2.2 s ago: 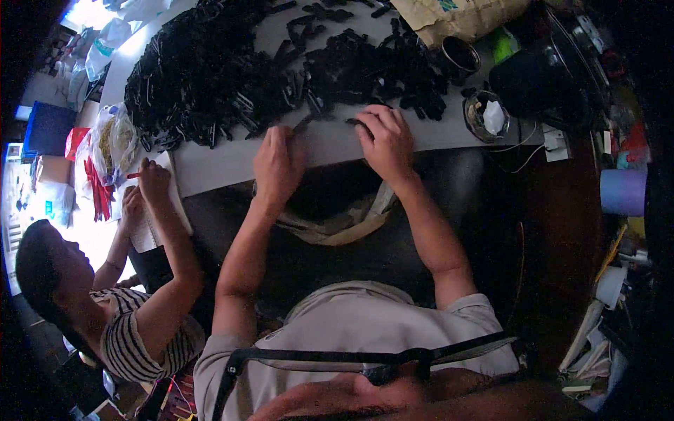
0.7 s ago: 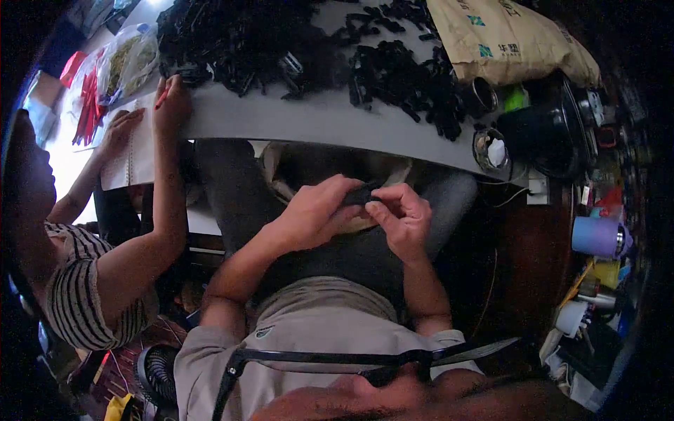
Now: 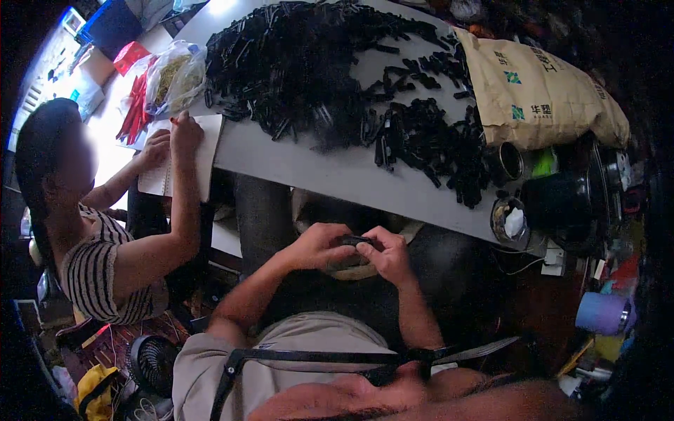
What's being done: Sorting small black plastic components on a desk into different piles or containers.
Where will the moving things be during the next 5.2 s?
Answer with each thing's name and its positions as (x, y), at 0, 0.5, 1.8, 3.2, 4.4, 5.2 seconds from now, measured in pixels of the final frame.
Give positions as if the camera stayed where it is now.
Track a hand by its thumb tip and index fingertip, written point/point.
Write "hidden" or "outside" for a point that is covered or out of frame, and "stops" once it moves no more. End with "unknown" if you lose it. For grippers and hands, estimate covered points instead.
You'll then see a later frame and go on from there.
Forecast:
long black plastic clip piece: hidden hidden (329, 167) (361, 231) hidden hidden
small black plastic insert: hidden hidden (368, 204) (370, 233) hidden hidden
long black plastic clip piece: hidden hidden hidden hidden (329, 149) (349, 174)
left hand: (351, 251)/(347, 241) (328, 163)/(321, 138) (318, 181)/(320, 173) (354, 242)/(350, 225) (317, 164)/(321, 148) (342, 187)/(346, 173)
right hand: (359, 246)/(364, 239) (374, 227)/(379, 219) (379, 207)/(379, 200) (365, 236)/(371, 229) (393, 175)/(396, 165) (405, 179)/(408, 170)

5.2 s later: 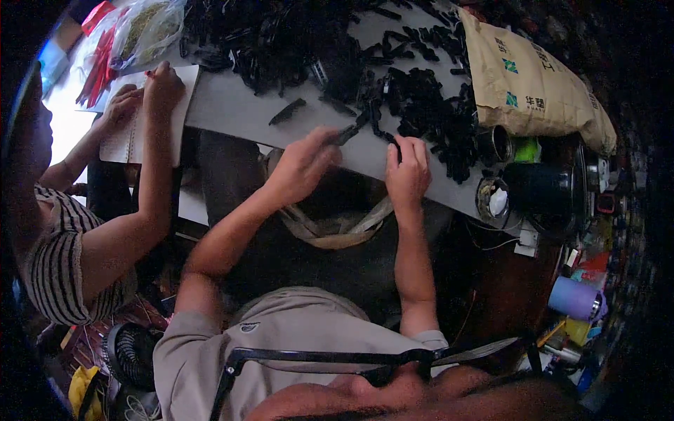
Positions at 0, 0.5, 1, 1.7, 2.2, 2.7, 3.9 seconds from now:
long black plastic clip piece: (341, 137) (363, 178) (357, 197) (351, 196) hidden hidden hidden
small black plastic insert: (390, 139) (361, 189) (362, 201) (361, 199) hidden hidden hidden
long black plastic clip piece: (286, 112) (286, 112) (286, 112) (286, 112) (300, 110) (344, 151) (359, 199)
small black plastic insert: hidden hidden hidden hidden (400, 139) (364, 178) (368, 201)
left hand: (333, 151)/(337, 136) (346, 201)/(355, 173) (342, 216)/(343, 196) (335, 193)/(328, 174) (301, 115)/(290, 113) (327, 153)/(333, 154) (353, 213)/(351, 194)
right hand: (395, 146)/(399, 137) (365, 198)/(367, 187) (358, 205)/(366, 191) (353, 202)/(357, 194) (403, 147)/(408, 142) (368, 180)/(363, 176) (359, 204)/(366, 192)

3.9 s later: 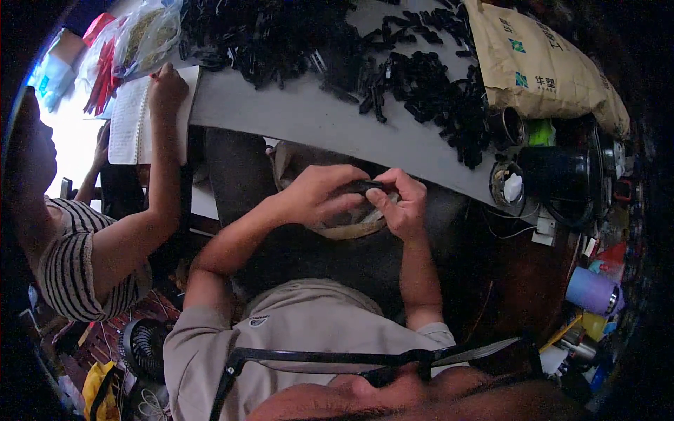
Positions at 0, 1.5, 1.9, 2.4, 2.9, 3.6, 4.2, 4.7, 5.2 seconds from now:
long black plastic clip piece: (339, 94) (352, 129) (371, 159) (366, 179) hidden hidden hidden hidden hidden
small black plastic insert: hidden (387, 146) (372, 172) (375, 182) hidden hidden hidden hidden hidden
long black plastic clip piece: hidden hidden hidden hidden hidden (348, 118) (354, 137) stops
small black plastic insert: hidden hidden hidden hidden hidden hidden hidden (394, 118) (375, 159)
left hand: (359, 201)/(358, 183) (341, 146)/(343, 131) (353, 173)/(360, 150) (354, 196)/(357, 173) (354, 196)/(344, 179) (339, 136)/(342, 126) (343, 148)/(356, 148) (346, 150)/(357, 147) (343, 147)/(351, 142)
right hand: (365, 192)/(373, 180) (399, 145)/(400, 136) (373, 176)/(374, 167) (369, 187)/(378, 174) (364, 171)/(370, 165) (358, 145)/(362, 133) (403, 112)/(406, 99) (398, 122)/(401, 114) (380, 162)/(371, 149)

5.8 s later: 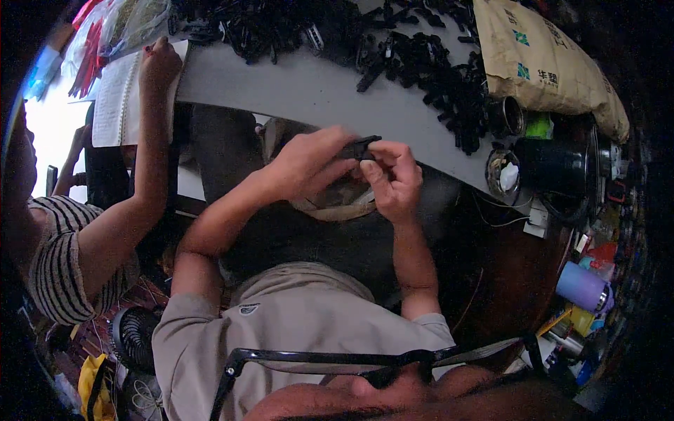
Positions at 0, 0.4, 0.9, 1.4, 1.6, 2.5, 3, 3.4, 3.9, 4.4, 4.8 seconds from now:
long black plastic clip piece: (360, 144) (356, 159) hidden hidden hidden hidden hidden hidden hidden hidden hidden
long black plastic clip piece: (370, 78) (370, 78) (370, 78) (361, 84) (360, 86) (356, 99) (365, 133) (351, 148) (349, 153) hidden hidden
small black plastic insert: hidden hidden hidden hidden hidden (372, 125) (363, 142) (361, 150) (361, 155) hidden hidden
left hand: (348, 168)/(354, 141) (348, 174)/(347, 159) (347, 138)/(347, 122) (342, 115)/(359, 98) (349, 114)/(361, 101) (340, 115)/(343, 97) (353, 154)/(357, 128) (343, 166)/(343, 146) (343, 160)/(340, 145) (302, 61)/(307, 46) (318, 85)/(323, 73)
right hand: (366, 159)/(371, 144) (359, 166)/(363, 153) (366, 148)/(368, 138) (382, 102)/(389, 88) (384, 93)/(394, 83) (373, 128)/(371, 120) (366, 147)/(371, 143) (356, 157)/(366, 138) (358, 162)/(363, 152) (379, 83)/(384, 61) (386, 95)/(395, 78)

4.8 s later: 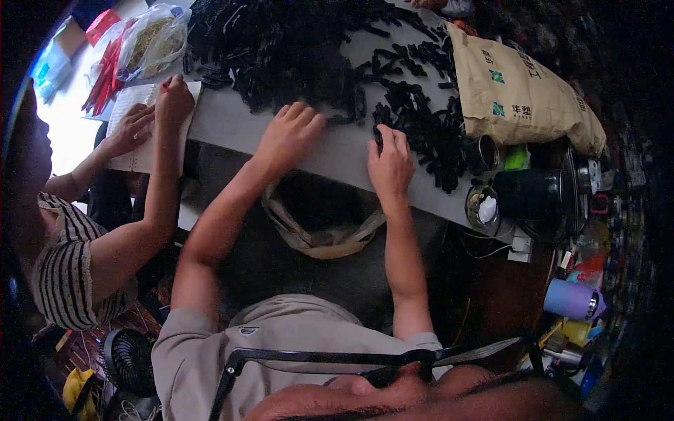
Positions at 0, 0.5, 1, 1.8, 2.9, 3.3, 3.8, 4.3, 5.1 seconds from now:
long black plastic clip piece: hidden (335, 136) (335, 137) (332, 136) (348, 180) (340, 205) (348, 222) hidden hidden
small black plastic insert: hidden hidden hidden (389, 142) (348, 197) (342, 213) (358, 226) hidden hidden
long black plastic clip piece: hidden (335, 119) (335, 119) (335, 119) (335, 119) (335, 119) (335, 119) (340, 120) (360, 173)
left hand: (314, 133)/(319, 122) (325, 149)/(326, 132) (327, 151)/(329, 133) (328, 148)/(323, 134) (336, 193)/(339, 173) (326, 223)/(332, 199) (335, 234)/(339, 218) (329, 152)/(330, 139) (338, 179)/(347, 169)
right hand: (373, 142)/(381, 126) (394, 146)/(403, 131) (381, 144)/(380, 131) (389, 151)/(395, 141) (351, 203)/(358, 188) (340, 219)/(352, 198) (344, 237)/(350, 227) (369, 185)/(376, 178) (357, 194)/(357, 185)

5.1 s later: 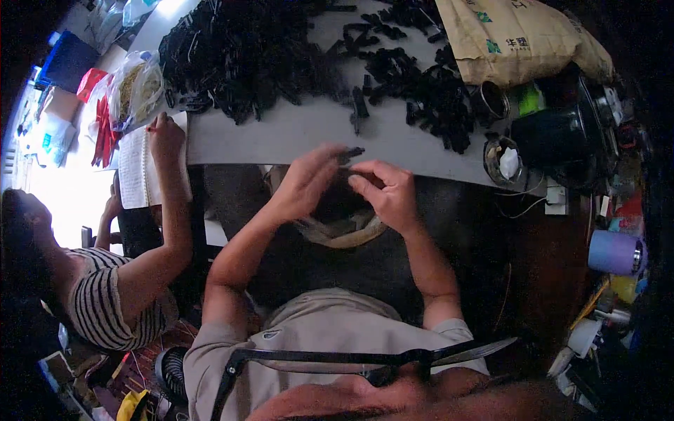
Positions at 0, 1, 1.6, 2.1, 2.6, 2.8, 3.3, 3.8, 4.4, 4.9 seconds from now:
long black plastic clip piece: (350, 155) (351, 183) hidden hidden hidden hidden hidden hidden hidden hidden
small black plastic insert: (351, 173) (361, 185) hidden hidden hidden hidden hidden hidden hidden hidden
long black plastic clip piece: hidden hidden hidden (343, 132) (354, 151) (354, 158) (352, 178) (357, 176) hidden hidden
small black plastic insert: hidden hidden hidden (390, 128) (355, 166) (354, 173) (357, 182) (365, 177) hidden hidden
left hand: (333, 166)/(341, 153) (345, 198)/(347, 180) (339, 127)/(353, 115) (328, 144)/(334, 131) (341, 169)/(344, 151) (348, 182)/(348, 158) (346, 198)/(348, 176) (346, 171)/(339, 157) (323, 134)/(319, 124) (321, 138)/(320, 121)
right hand: (355, 177)/(354, 166) (353, 191)/(360, 184) (396, 120)/(402, 111) (391, 134)/(397, 126) (361, 168)/(358, 166) (362, 174)/(361, 171) (356, 183)/(363, 174) (361, 187)/(369, 183) (391, 105)/(390, 88) (390, 105)/(395, 94)

